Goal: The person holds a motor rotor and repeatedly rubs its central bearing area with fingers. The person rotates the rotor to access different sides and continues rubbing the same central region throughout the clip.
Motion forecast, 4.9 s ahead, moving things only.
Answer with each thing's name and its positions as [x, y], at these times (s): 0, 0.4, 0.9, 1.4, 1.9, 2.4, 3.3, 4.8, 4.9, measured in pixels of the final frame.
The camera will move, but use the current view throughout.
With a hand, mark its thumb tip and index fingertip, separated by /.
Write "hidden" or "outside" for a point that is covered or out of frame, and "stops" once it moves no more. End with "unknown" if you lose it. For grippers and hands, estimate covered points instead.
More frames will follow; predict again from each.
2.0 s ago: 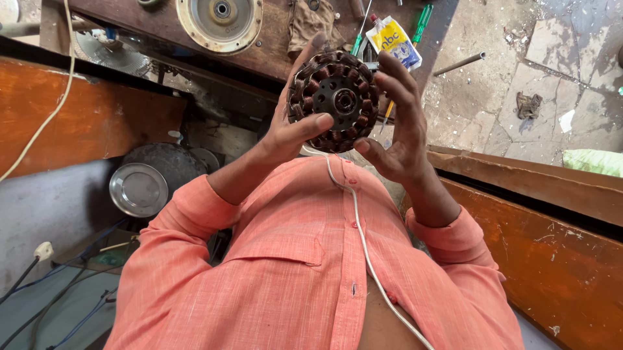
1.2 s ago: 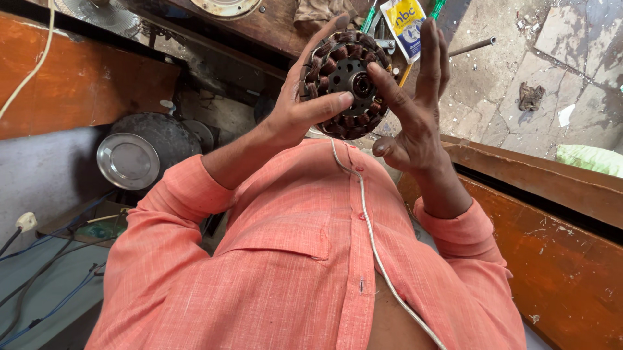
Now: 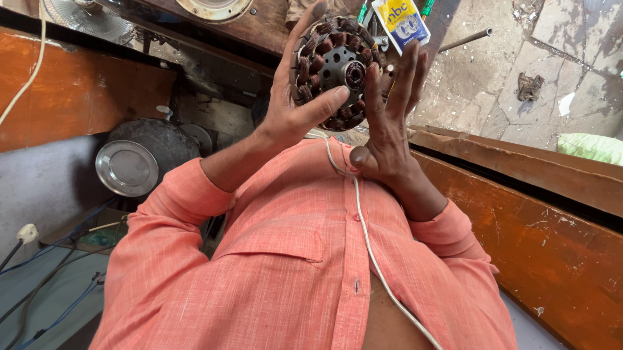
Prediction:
copper-wound motor rotor with central bearing: [335, 73] [332, 67] [335, 68] [334, 74] [328, 77] [327, 79] [329, 81] [321, 86] [316, 84]
left hand: [342, 95]/[313, 14] [341, 89]/[306, 9] [336, 90]/[305, 10] [310, 88]/[308, 12] [301, 90]/[304, 17] [299, 87]/[305, 15] [299, 91]/[308, 19] [318, 82]/[317, 32] [314, 78]/[312, 35]
right hand: [353, 156]/[377, 75] [343, 163]/[363, 84] [363, 157]/[365, 87] [371, 151]/[360, 76] [357, 147]/[349, 69] [373, 150]/[352, 73] [370, 137]/[362, 58] [417, 98]/[434, 51] [430, 100]/[442, 63]

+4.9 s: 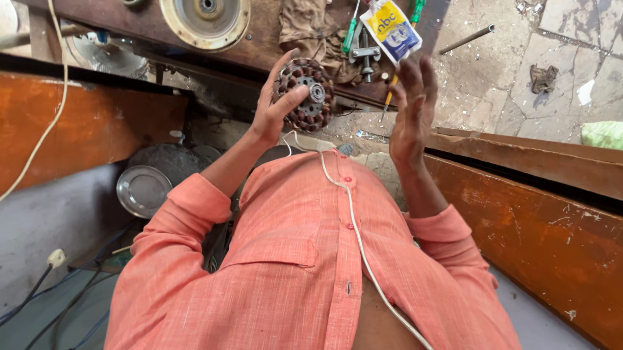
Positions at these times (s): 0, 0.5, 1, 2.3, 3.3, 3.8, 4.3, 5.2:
copper-wound motor rotor with central bearing: [305, 94] [309, 33] [342, 49] [310, 37] [310, 37] [310, 37] [326, 49] [327, 48]
yellow and blue NBC grease pouch: [391, 31] [391, 31] [408, 44] [366, 94] [366, 80] [377, 35] hidden hidden
left hand: [302, 89]/[296, 49] [313, 32]/outside [349, 74]/[341, 16] [380, 80]/[382, 79] [397, 52]/[386, 58] [349, 38]/[346, 8] [317, 71]/[327, 41] [312, 70]/[326, 41]
right hand: [417, 97]/[427, 58] [395, 104]/[396, 88] [391, 59]/[426, 25] [393, 97]/[433, 56] [412, 91]/[453, 60] [359, 99]/[369, 71] [335, 84]/[339, 49] [341, 86]/[348, 47]

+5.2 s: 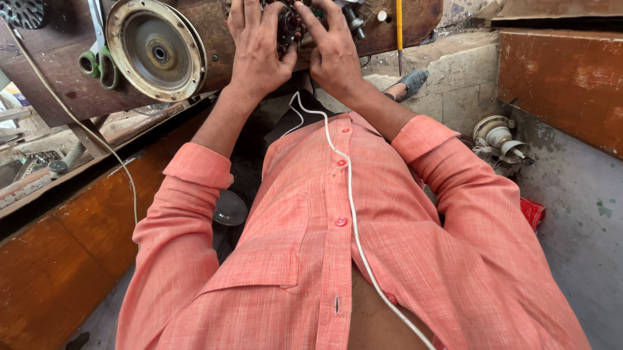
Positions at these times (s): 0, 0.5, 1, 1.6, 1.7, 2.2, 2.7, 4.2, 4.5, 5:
right hand: [322, 48]/[301, 4] [314, 49]/[294, 12] [324, 60]/[299, 29] [315, 60]/[303, 15] [315, 60]/[302, 15] [315, 58]/[299, 12] [318, 49]/[303, 12] [323, 65]/[297, 34] [322, 66]/[308, 24] [315, 64]/[303, 23]

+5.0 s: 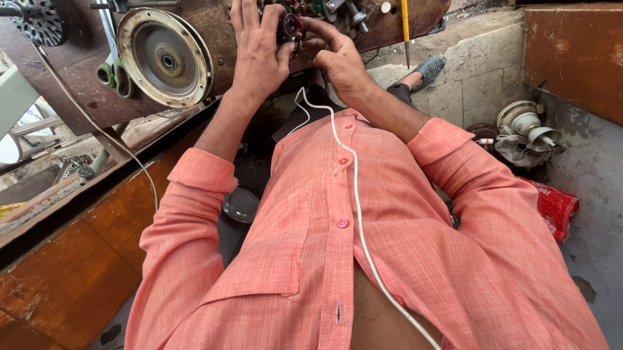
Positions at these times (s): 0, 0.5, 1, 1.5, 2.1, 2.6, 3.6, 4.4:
left hand: [289, 44]/[281, 10] [289, 44]/[281, 10] [285, 45]/[280, 10] [283, 46]/[279, 6] [287, 45]/[280, 10] [286, 45]/[279, 6] [284, 46]/[278, 2] [284, 44]/outside
right hand: [316, 62]/[301, 21] [320, 53]/[301, 18] [320, 45]/[301, 17] [313, 45]/[298, 11] [313, 41]/[296, 18] [310, 47]/[294, 15] [318, 47]/[295, 7] [321, 66]/[294, 28]

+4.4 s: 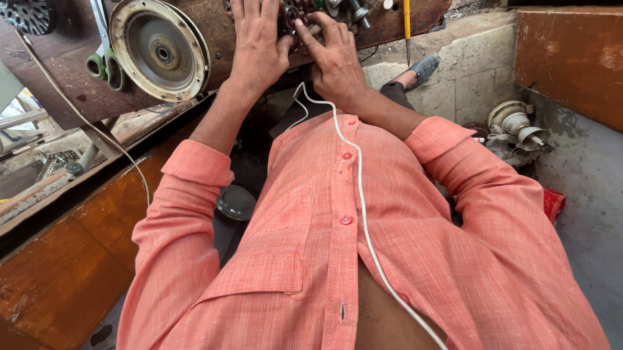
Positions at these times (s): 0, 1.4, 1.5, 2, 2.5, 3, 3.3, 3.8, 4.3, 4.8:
right hand: [322, 61]/[296, 21] [322, 51]/[300, 8] [321, 52]/[300, 10] [316, 51]/[302, 13] [325, 47]/[305, 14] [320, 40]/[303, 4] [323, 31]/outside [319, 43]/[300, 8] [314, 47]/[297, 8] [324, 52]/[298, 5]

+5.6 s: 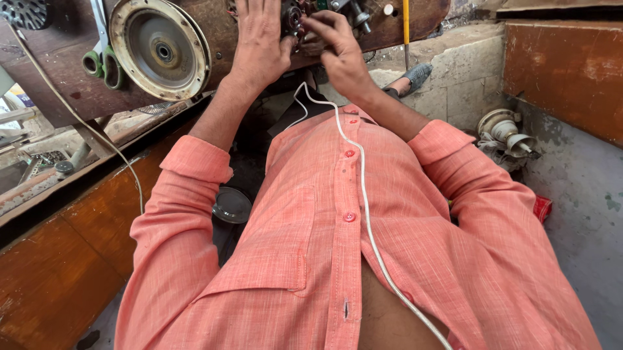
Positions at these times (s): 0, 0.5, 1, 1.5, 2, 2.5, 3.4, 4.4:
right hand: [328, 54]/[302, 21] [320, 53]/[307, 12] [319, 50]/[305, 10] [325, 42]/[306, 6] [330, 34]/[308, 6] [329, 36]/[315, 4] [313, 45]/[295, 5] [323, 53]/[303, 11]

